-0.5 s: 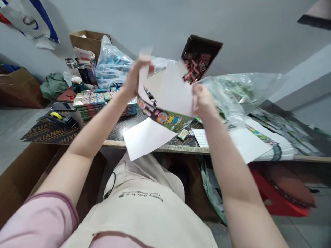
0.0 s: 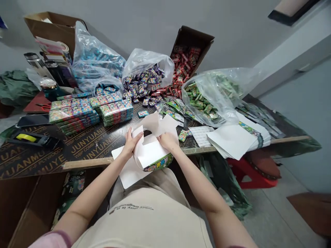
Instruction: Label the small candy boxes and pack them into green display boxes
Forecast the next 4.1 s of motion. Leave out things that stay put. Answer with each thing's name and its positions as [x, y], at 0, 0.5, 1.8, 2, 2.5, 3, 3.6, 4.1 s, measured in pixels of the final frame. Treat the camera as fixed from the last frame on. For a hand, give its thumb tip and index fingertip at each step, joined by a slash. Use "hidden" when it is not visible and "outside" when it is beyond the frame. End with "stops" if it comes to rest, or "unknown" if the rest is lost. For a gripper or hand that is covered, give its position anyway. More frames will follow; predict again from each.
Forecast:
green display box: [152, 148] [147, 146] [207, 138] [183, 123] [176, 121] stops
bundle of small candy boxes: [117, 112] [117, 112] [117, 112] [117, 112] [117, 112] [124, 117] [130, 127] [170, 117]
left hand: [141, 132]/[136, 126] [136, 138]/[127, 126] [235, 167]/[236, 161] [196, 163]/[196, 166] [106, 106]/[108, 114] [117, 118]/[108, 118] [124, 143]/[112, 123] unknown
right hand: [157, 136]/[158, 139] [163, 128]/[165, 117] [238, 106]/[200, 104] [217, 121]/[205, 111] [135, 99]/[132, 105] [130, 112]/[130, 111] [130, 139]/[118, 122] [170, 130]/[177, 107]

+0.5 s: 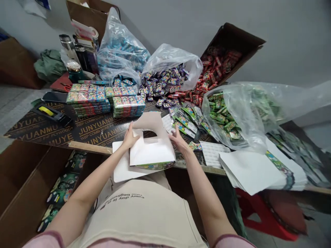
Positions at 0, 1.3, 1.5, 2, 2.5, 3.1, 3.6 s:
green display box: [149, 146] [218, 159] [195, 134] [188, 129] stops
bundle of small candy boxes: [129, 105] [129, 105] [129, 105] [129, 105] [134, 112] [138, 124] [181, 124]
left hand: [141, 136]/[134, 121] [245, 206]/[248, 199] [196, 181]/[197, 184] [119, 97]/[119, 105] [126, 111]/[119, 109] [128, 137]/[122, 115] unknown
right hand: [171, 133]/[177, 122] [274, 133]/[222, 118] [238, 143]/[226, 128] [149, 96]/[145, 101] [142, 108]/[141, 107] [134, 135]/[127, 116] [177, 138]/[193, 115]

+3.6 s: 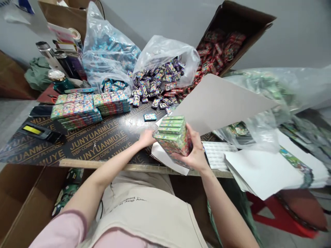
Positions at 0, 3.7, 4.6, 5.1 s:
bundle of small candy boxes: [173, 135] [154, 146] stops
bundle of small candy boxes: [112, 103] [116, 128] [102, 137] [104, 136]
right hand: [171, 151]/[186, 123] [112, 130]/[111, 127] [109, 151]/[100, 127] [107, 150]/[94, 129]

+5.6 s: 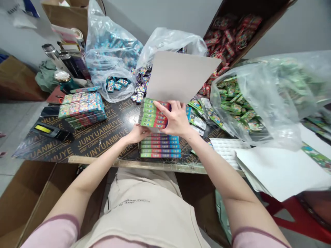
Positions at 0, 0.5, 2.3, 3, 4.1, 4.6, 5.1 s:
green display box: [163, 127] [163, 127] [170, 141] [162, 136] [161, 134] [139, 148] [137, 146]
bundle of small candy boxes: [163, 115] [164, 127] hidden hidden hidden hidden hidden
left hand: [153, 132]/[154, 133] [152, 138]/[154, 112] [151, 105]/[155, 109] [143, 152]/[148, 139] [151, 131]/[152, 126] [115, 161]/[105, 147] [63, 135]/[59, 137]
right hand: [157, 126]/[155, 102] [160, 135]/[154, 116] [220, 148]/[190, 149] [175, 158]/[176, 157] [185, 147]/[179, 136] [139, 151]/[151, 126] [53, 134]/[55, 136]

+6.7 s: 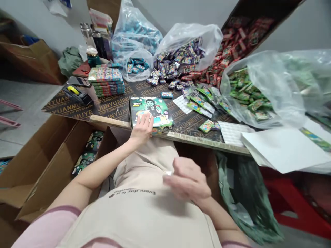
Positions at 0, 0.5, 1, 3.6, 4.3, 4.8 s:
green display box: [151, 113] [151, 113] [151, 112] [70, 187] hidden hidden
piece of clear tape: [168, 174] [152, 132] hidden hidden hidden hidden
left hand: [154, 135]/[157, 118] [148, 129]/[154, 116] [154, 136]/[154, 115] [82, 172]/[82, 172] [140, 119]/[139, 120] [165, 117]/[163, 118]
right hand: [165, 168]/[158, 170] [150, 131]/[150, 136] [153, 136]/[157, 144] [121, 131]/[120, 120] [226, 112]/[237, 108] [303, 153]/outside

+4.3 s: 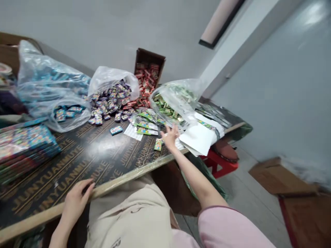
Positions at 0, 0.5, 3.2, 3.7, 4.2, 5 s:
green display box: hidden [200, 136] [138, 117] [141, 109] [124, 156] [119, 160]
left hand: [93, 185]/[93, 182] [121, 164]/[120, 162] [113, 78]/[114, 80] [129, 66]/[131, 61] [104, 142]/[99, 140] [96, 151]/[99, 148]
right hand: [162, 133]/[167, 128] [204, 140]/[216, 142] unknown

